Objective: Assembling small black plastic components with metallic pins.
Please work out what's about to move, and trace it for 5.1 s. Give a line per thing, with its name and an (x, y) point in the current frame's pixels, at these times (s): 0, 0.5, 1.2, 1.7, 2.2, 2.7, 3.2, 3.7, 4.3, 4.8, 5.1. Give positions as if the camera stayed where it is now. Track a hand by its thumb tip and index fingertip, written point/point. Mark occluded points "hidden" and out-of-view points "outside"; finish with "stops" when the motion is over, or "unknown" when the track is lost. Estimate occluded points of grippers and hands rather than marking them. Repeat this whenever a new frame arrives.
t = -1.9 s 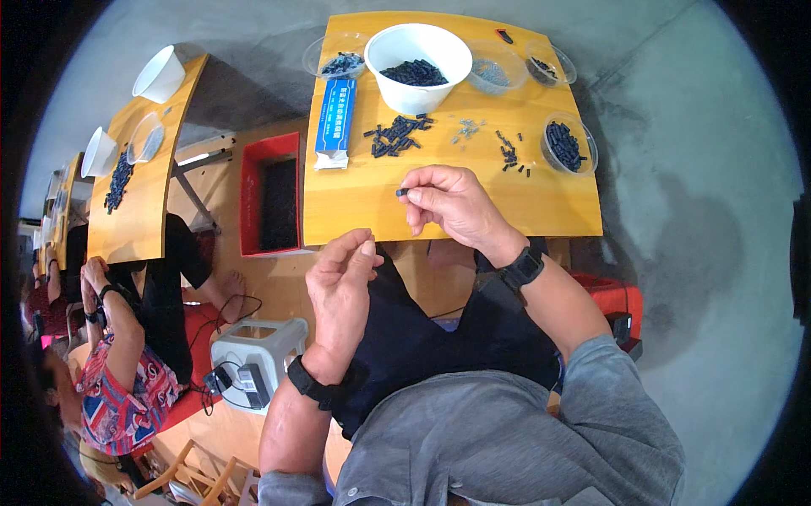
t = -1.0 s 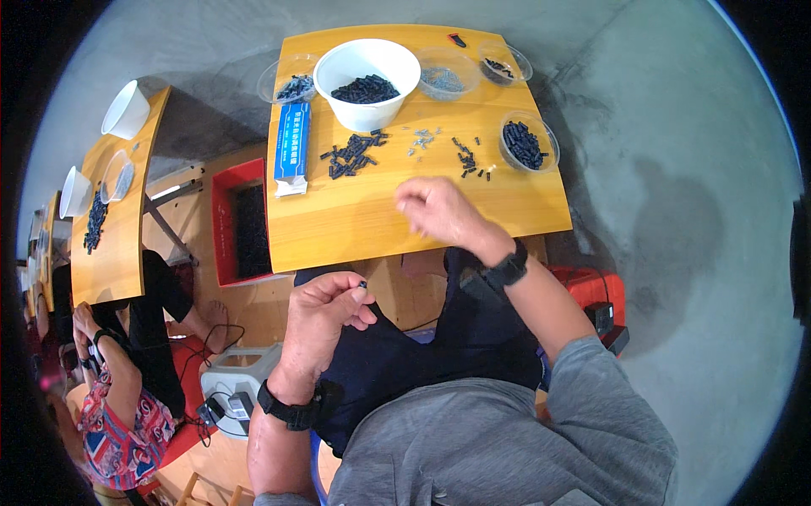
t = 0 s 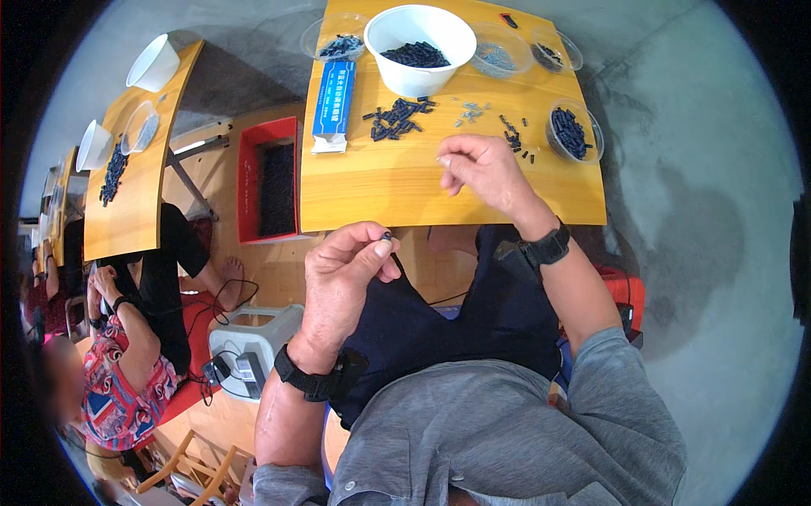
black plastic tube component: (388, 235) (393, 234) (399, 242) (392, 236) (391, 236) (402, 250) (398, 245) (388, 236) stops
small metallic pin: (440, 159) (397, 229) hidden hidden hidden hidden hidden hidden hidden hidden hidden
small black plastic insert: hidden hidden hidden hidden hidden hidden hidden hidden (396, 201) (386, 224) (383, 226)
left hand: (383, 243)/(388, 235) (389, 239)/(397, 233) (401, 242)/(406, 238) (394, 240)/(402, 236) (391, 239)/(401, 237) (400, 253)/(408, 252) (400, 253)/(406, 254) (387, 244)/(391, 238) (381, 240)/(387, 231) (384, 239)/(395, 239) (382, 238)/(393, 241)
right hand: (449, 156)/(444, 161) (409, 223)/(400, 230) (411, 233)/(407, 236) (406, 233)/(404, 236) (409, 238)/(406, 237) (418, 242)/(410, 244) (423, 130)/(426, 127) (432, 132)/(433, 130) (403, 202)/(398, 203) (396, 223)/(387, 217) (393, 225)/(386, 220)

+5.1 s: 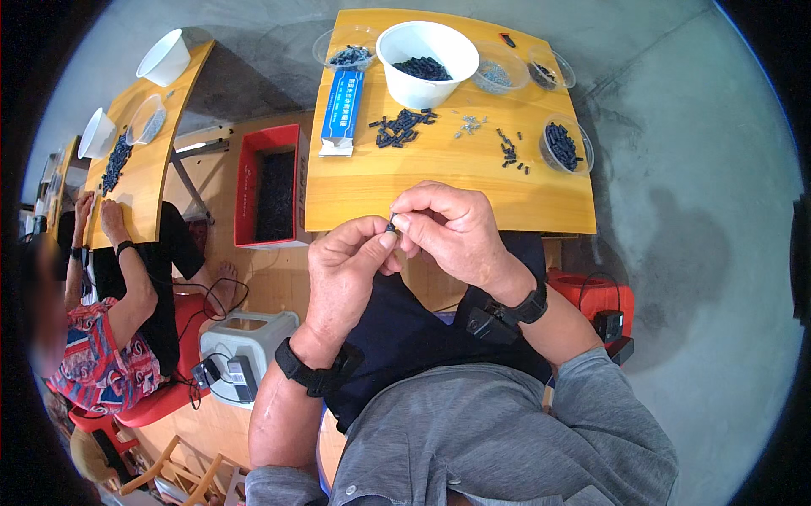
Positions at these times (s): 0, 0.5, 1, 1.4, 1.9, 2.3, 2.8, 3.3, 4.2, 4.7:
small black plastic insert: (392, 220) (395, 223) (398, 225) (400, 227) (399, 227) (398, 228) (397, 229) (400, 234) (395, 228) (392, 225)
left hand: (389, 233)/(399, 236) (387, 235)/(394, 231) (395, 239)/(405, 240) (398, 245)/(400, 234) (394, 243)/(397, 236) (397, 245)/(402, 235) (395, 246)/(400, 236) (398, 252)/(408, 247) (392, 243)/(399, 237) (392, 239)/(399, 233)
right hand: (401, 219)/(395, 215) (397, 224)/(392, 219) (410, 223)/(404, 227) (408, 201)/(406, 248) (401, 223)/(393, 230) (403, 221)/(396, 233) (405, 202)/(400, 260) (405, 208)/(409, 267) (394, 216)/(393, 235) (398, 210)/(397, 233)

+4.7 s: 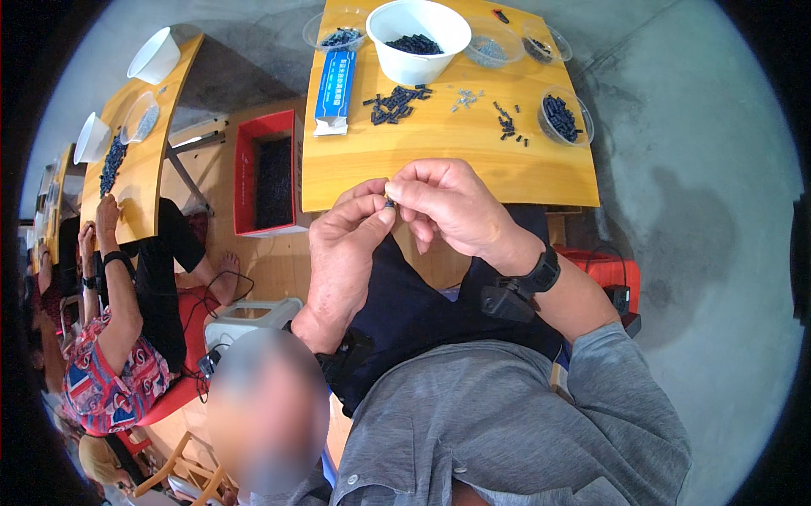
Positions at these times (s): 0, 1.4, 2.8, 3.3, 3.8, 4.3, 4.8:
black plastic tube component: hidden hidden hidden hidden (394, 148) (376, 203) (385, 227)
left hand: (390, 213)/(397, 206) (389, 231)/(401, 222) (382, 229)/(380, 218) (376, 230)/(373, 220) (361, 215)/(360, 205) (362, 203)/(371, 200) (381, 231)/(386, 225)
right hand: (394, 182)/(394, 206) (386, 207)/(391, 240) (430, 121)/(430, 123) (393, 126)/(394, 126) (404, 146)/(395, 146) (386, 194)/(379, 198) (426, 154)/(423, 159)

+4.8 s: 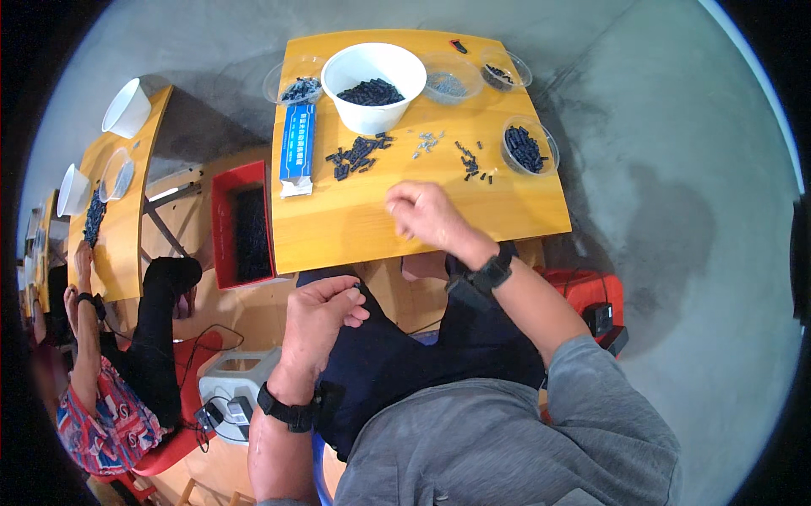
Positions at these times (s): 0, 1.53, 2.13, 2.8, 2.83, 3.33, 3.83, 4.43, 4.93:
black plastic tube component: (356, 286) (353, 281) (346, 271) stops
small metallic pin: hidden hidden (397, 189) (382, 209) (383, 209) (379, 235) (357, 262) hidden hidden
left hand: (352, 291)/(357, 283) (351, 286)/(356, 279) (345, 278)/(349, 270) (346, 276)/(351, 269) (346, 276)/(351, 269) (346, 273)/(351, 262) (352, 276)/(356, 267) stops
right hand: (391, 207)/(388, 212) (420, 166)/(415, 161) (401, 186)/(400, 188) (387, 207)/(378, 207) (387, 207)/(378, 208) (386, 221)/(377, 222) (367, 257)/(357, 260) (363, 263)/(355, 266) (364, 270)/(358, 265)

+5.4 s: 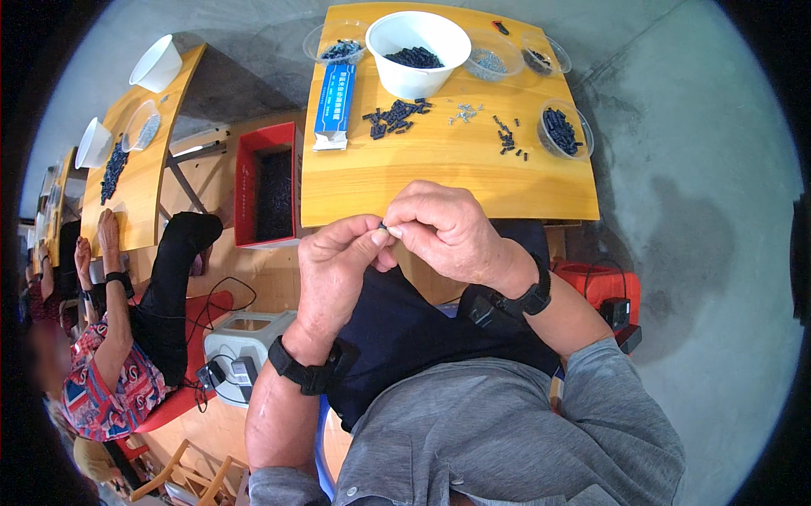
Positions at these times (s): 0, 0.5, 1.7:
right hand: (399, 227)/(393, 223) (408, 203)/(401, 206) (417, 160)/(412, 164)

